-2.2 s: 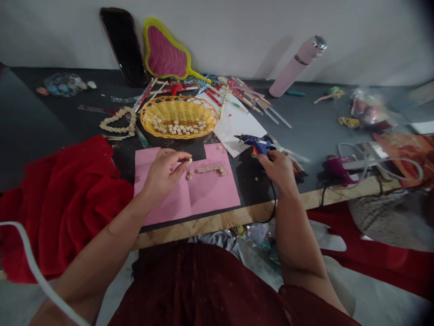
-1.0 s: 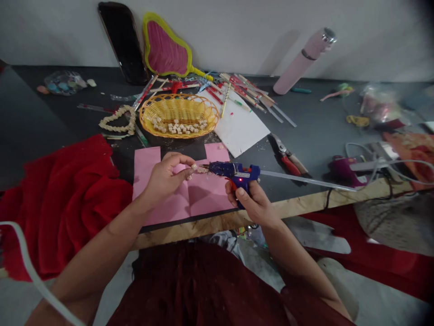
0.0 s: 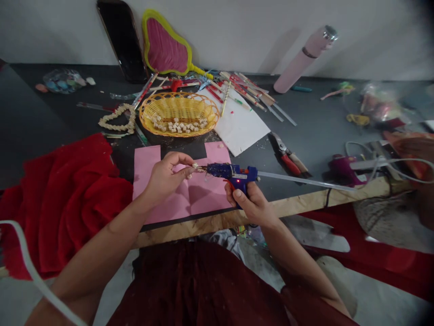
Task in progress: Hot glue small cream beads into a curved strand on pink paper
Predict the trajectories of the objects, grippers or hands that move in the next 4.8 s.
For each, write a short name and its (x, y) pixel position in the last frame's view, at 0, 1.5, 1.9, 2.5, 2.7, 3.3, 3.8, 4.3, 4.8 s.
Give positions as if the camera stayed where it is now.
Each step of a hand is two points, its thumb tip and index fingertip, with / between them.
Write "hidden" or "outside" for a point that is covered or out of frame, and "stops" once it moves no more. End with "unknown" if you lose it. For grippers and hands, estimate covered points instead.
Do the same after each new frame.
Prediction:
blue hot glue gun: (233, 175) hidden (257, 144) stops
left hand: (196, 167)/(193, 163) (193, 170)/(197, 168) (193, 169)/(197, 157) (193, 169)/(199, 153) (194, 170)/(198, 161) (193, 171)/(194, 170) stops

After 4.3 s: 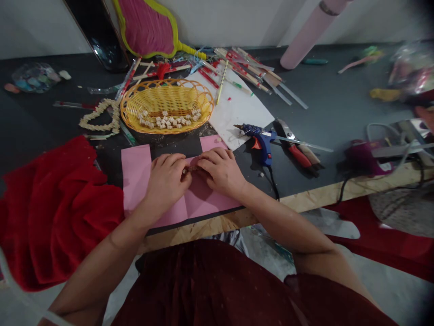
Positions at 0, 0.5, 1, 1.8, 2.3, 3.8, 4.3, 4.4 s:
left hand: (187, 171)/(190, 170) (187, 170)/(191, 170) (183, 166)/(190, 164) (181, 168)/(186, 168) (180, 166)/(184, 167) (182, 166)/(188, 168) (182, 177)/(182, 177) (182, 175)/(183, 174)

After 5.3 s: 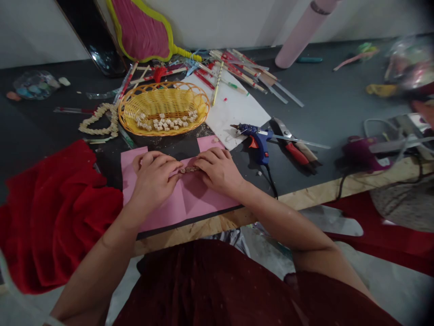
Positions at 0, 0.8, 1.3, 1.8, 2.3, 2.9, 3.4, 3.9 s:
blue hot glue gun: (256, 136) (256, 136) (256, 136) (256, 136) (258, 137) (258, 136) (260, 147) (225, 169)
right hand: (200, 169)/(194, 166) (198, 169)/(193, 166) (200, 170)/(193, 166) (223, 165)/(215, 155) (256, 153)/(264, 148) (258, 147)/(264, 154) (248, 166)/(252, 155) (226, 179)/(222, 180)

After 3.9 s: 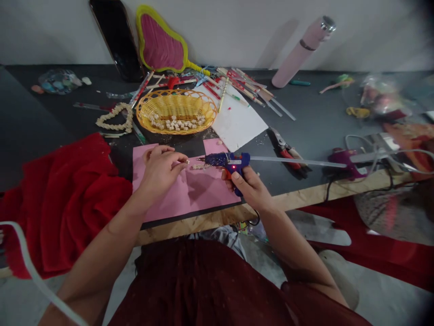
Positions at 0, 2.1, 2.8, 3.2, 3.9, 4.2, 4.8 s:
blue hot glue gun: (231, 165) (253, 143) stops
left hand: (184, 162)/(187, 161) (190, 167)/(194, 169) (190, 166)/(196, 166) (189, 166)/(196, 166) (188, 166)/(192, 168) stops

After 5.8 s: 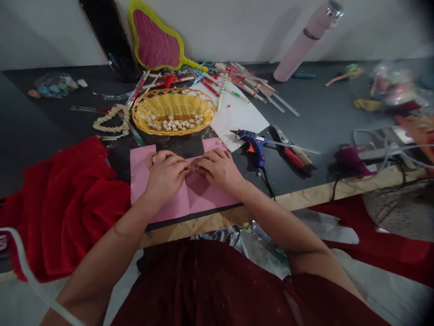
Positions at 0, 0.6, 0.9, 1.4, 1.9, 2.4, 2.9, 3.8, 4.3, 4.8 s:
curved strand of cream beads: (197, 168) (194, 167) (194, 168) (194, 168) (195, 167) (195, 166) (195, 167) (206, 166) (194, 167) (193, 168)
left hand: (188, 168)/(191, 169) (162, 114)/(163, 115) (170, 115)/(170, 118) (179, 152)/(178, 154) (187, 170)/(187, 172) (185, 170)/(187, 172) (185, 170)/(185, 172) (185, 170)/(186, 171) (185, 170)/(187, 172) (182, 175)/(182, 175)
right hand: (201, 169)/(196, 166) (198, 169)/(195, 167) (198, 168)/(195, 166) (201, 167)/(194, 164) (201, 168)/(195, 166) (201, 167)/(196, 165) (201, 167)/(196, 165) (228, 169)/(221, 161) (197, 169)/(191, 166) (196, 169)/(191, 167)

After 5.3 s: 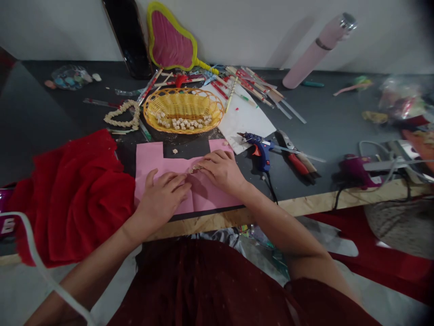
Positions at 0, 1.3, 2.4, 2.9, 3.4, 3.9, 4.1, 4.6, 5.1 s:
curved strand of cream beads: (197, 168) (196, 167) (202, 168) (211, 165) (211, 165) (211, 165) (211, 165) (211, 165) (207, 166)
left hand: (183, 193)/(191, 186) (184, 177)/(184, 177) (188, 170)/(189, 173) (189, 170)/(190, 175) (191, 172)/(189, 175) (191, 171)/(192, 173) stops
right hand: (199, 168)/(195, 165) (201, 168)/(196, 165) (208, 168)/(202, 158) (254, 179)/(248, 169) (253, 185)/(248, 178) (257, 180)/(251, 172) (257, 180)/(251, 172) (253, 180)/(248, 173) (210, 171)/(205, 167)

